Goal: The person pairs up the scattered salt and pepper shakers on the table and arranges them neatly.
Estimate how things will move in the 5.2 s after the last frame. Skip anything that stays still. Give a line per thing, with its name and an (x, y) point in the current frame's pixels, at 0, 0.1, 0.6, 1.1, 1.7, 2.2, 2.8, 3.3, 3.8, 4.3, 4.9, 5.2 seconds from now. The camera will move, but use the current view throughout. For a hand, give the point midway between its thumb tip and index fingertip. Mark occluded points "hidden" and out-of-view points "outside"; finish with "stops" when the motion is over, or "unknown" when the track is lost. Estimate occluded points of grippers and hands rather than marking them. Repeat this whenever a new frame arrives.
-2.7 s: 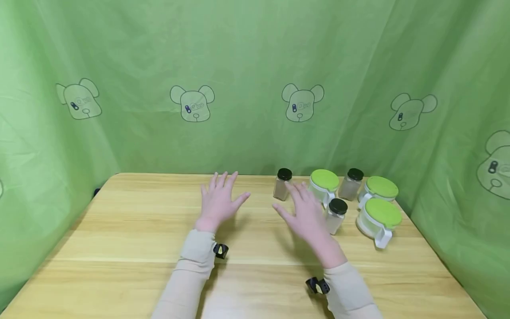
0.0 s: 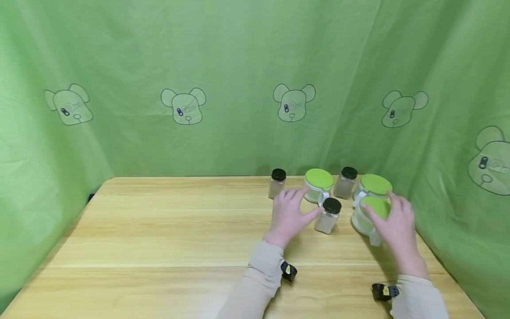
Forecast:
glass shaker with black cap: (328, 215) (328, 215) (328, 215) (329, 215) (329, 215) (328, 215) (325, 214) (320, 211) (312, 206) (302, 202) (292, 199) (287, 199)
seasoning jar with green lid and white handle: (371, 218) (371, 218) (372, 218) (371, 218) (372, 217) (372, 218) (372, 218) (369, 218) (363, 215) (353, 212) (342, 213) (335, 214)
left hand: (327, 197) (331, 198) (338, 203) (340, 207) (342, 209) (342, 210) (339, 210) (334, 207) (326, 202) (316, 198) (306, 195) (301, 195)
right hand: (387, 197) (388, 198) (387, 204) (382, 205) (385, 206) (385, 208) (385, 207) (380, 207) (374, 204) (365, 201) (352, 202) (345, 203)

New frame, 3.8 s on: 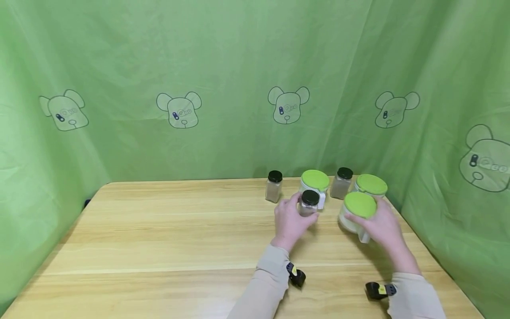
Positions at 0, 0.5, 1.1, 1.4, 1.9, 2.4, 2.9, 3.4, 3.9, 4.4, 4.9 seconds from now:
glass shaker with black cap: (308, 206) (299, 203) (289, 200) (284, 200) (277, 200) (269, 199) (257, 198) (247, 199) (236, 200) (227, 200) (217, 201)
seasoning jar with green lid and white handle: (358, 214) (348, 211) (336, 212) (329, 213) (321, 214) (308, 214) (296, 213) (287, 212) (277, 211) (265, 210) (257, 210)
left hand: (322, 203) (312, 199) (302, 196) (297, 196) (290, 195) (283, 195) (270, 194) (260, 194) (249, 195) (240, 194) (231, 195)
right hand: (369, 203) (361, 201) (348, 202) (341, 203) (333, 205) (321, 205) (309, 203) (301, 202) (289, 201) (278, 199) (270, 201)

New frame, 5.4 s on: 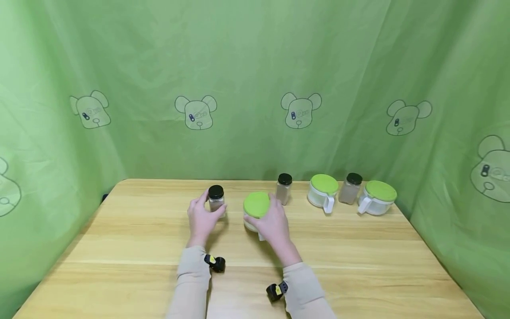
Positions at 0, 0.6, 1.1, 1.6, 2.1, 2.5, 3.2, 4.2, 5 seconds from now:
glass shaker with black cap: (217, 201) (204, 200) (191, 200) (179, 199) (167, 200) (161, 201) (149, 204) (143, 209) (142, 211)
seasoning jar with green lid and white handle: (257, 213) (245, 212) (233, 211) (221, 209) (211, 208) (199, 203) (186, 206) (173, 213) (172, 215)
left hand: (231, 196) (218, 196) (206, 196) (194, 196) (183, 197) (176, 199) (166, 201) (159, 205) (159, 207)
right hand: (271, 203) (259, 203) (246, 203) (235, 201) (225, 200) (214, 197) (201, 200) (188, 206) (188, 207)

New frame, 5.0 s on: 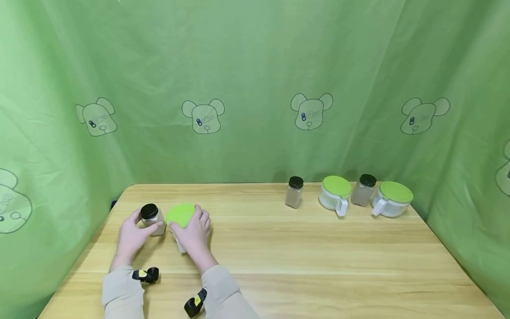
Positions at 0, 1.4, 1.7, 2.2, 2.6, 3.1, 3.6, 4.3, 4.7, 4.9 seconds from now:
left hand: (169, 214) (170, 215) (164, 207) (163, 198) (176, 194) (209, 196) (235, 197) (268, 191) (281, 186) (286, 183)
right hand: (198, 213) (198, 211) (200, 205) (208, 199) (221, 195) (246, 191) (268, 190) (308, 179) (327, 173) (335, 174)

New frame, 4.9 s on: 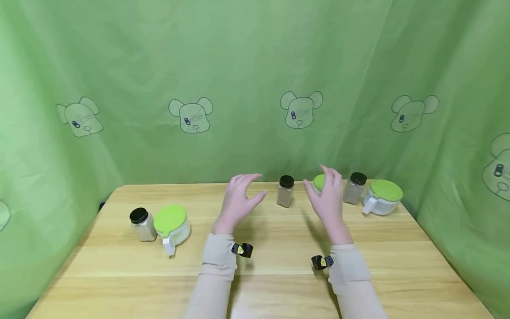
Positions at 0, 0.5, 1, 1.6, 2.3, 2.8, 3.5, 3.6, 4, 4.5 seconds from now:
left hand: (276, 183) (283, 176) (290, 179) (296, 186) (300, 186) (299, 187) (298, 188) (297, 188) stops
right hand: (325, 173) (337, 177) (340, 183) (343, 185) (342, 186) stops

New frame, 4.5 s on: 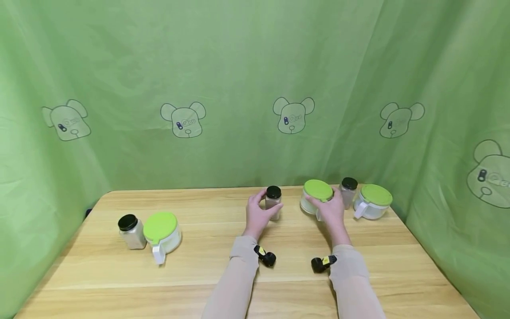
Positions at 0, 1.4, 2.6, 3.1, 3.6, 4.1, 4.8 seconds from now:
glass shaker with black cap: (273, 202) (264, 207) (247, 211) (241, 213) (234, 215) (227, 217) (220, 219)
seasoning jar with green lid and white handle: (316, 198) (307, 198) (293, 203) (286, 205) (280, 206) (273, 210) (262, 214)
left hand: (288, 195) (278, 201) (262, 204) (256, 206) (249, 208) (242, 210) (234, 212)
right hand: (331, 190) (321, 191) (306, 196) (299, 198) (293, 199) (286, 203) (275, 206)

